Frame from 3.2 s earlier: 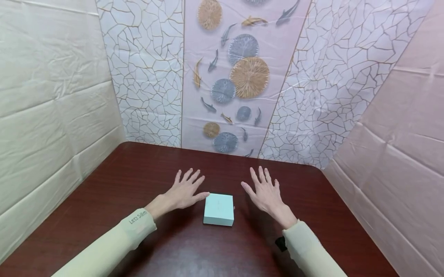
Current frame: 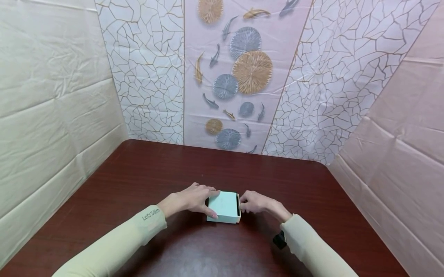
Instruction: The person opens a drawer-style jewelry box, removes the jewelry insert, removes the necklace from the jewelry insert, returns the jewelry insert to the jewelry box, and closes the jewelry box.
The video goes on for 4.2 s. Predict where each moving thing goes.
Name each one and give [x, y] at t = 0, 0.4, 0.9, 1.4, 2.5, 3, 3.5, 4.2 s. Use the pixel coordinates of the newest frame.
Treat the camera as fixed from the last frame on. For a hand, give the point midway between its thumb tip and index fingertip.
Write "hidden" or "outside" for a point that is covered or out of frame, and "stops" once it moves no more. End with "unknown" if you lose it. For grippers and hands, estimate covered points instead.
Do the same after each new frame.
right hand: [245, 207] [246, 207] [248, 207] [250, 207] [255, 208] [258, 208] stops

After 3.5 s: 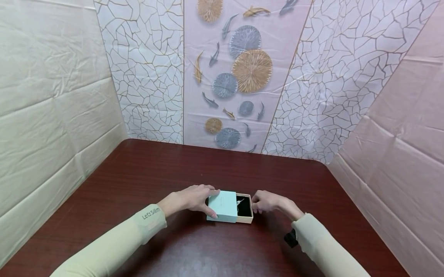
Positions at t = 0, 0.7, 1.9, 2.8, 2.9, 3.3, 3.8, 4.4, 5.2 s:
black square jewelry insert: [243, 206] [243, 206] [244, 207] [244, 205] [245, 204] [247, 203] [251, 202] [253, 194] [254, 177]
silver pendant necklace: [239, 203] [239, 203] [239, 203] [239, 202] [239, 201] [244, 200] [249, 198] [250, 190] [250, 172]
left hand: [223, 203] [223, 202] [223, 203] [223, 202] [223, 202] [223, 203] [223, 202] [223, 203] [243, 172]
right hand: [258, 207] [260, 206] [254, 203] [252, 195] [253, 195] [258, 193] [263, 192] [265, 184] [266, 168]

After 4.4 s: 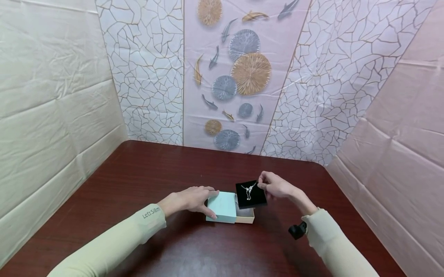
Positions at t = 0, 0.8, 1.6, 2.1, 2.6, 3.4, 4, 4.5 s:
black square jewelry insert: [251, 194] [251, 177] [252, 176] [252, 179] [253, 186] [251, 186] [252, 188] [252, 189]
silver pendant necklace: [248, 190] [249, 173] [251, 173] [251, 178] [250, 177] [253, 166] [259, 165] [263, 162]
left hand: [222, 203] [242, 173] [245, 172] [248, 173] [250, 180] [246, 182] [245, 186] [246, 187]
right hand: [263, 185] [265, 169] [258, 162] [253, 170] [254, 170] [263, 161] [268, 157] [273, 154]

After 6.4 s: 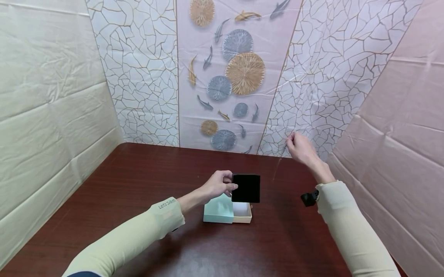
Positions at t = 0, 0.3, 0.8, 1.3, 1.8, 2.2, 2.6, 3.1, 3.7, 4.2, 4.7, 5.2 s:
silver pendant necklace: [284, 151] [286, 150] [290, 150] [292, 156] [291, 163] [290, 169] [290, 172] [288, 178] [285, 181] [284, 182] stops
right hand: [293, 142] [295, 141] [299, 141] [303, 148] [303, 154] [304, 159] [302, 163] [298, 170] [298, 172] [297, 174] [296, 178] [293, 177]

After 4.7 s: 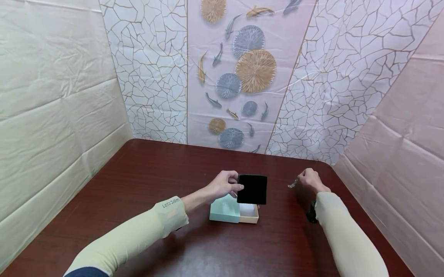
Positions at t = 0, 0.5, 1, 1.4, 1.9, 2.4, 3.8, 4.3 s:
black square jewelry insert: [252, 189] [252, 189] [252, 188] [252, 186] [251, 183] [260, 185] [260, 199] [256, 201]
left hand: [246, 186] [246, 186] [246, 185] [246, 182] [244, 181] [239, 191] [230, 201] [231, 202]
right hand: [306, 179] [302, 179] [300, 167] [284, 168] [268, 178] [277, 179] [275, 192] [271, 194]

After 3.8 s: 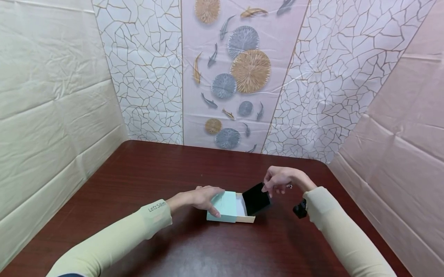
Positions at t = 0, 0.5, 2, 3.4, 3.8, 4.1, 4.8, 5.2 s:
black square jewelry insert: [256, 199] [253, 200] [246, 202] [244, 205] stops
right hand: [271, 190] [267, 193] [259, 198] [253, 205] [246, 203] [249, 198] [260, 207] [261, 206]

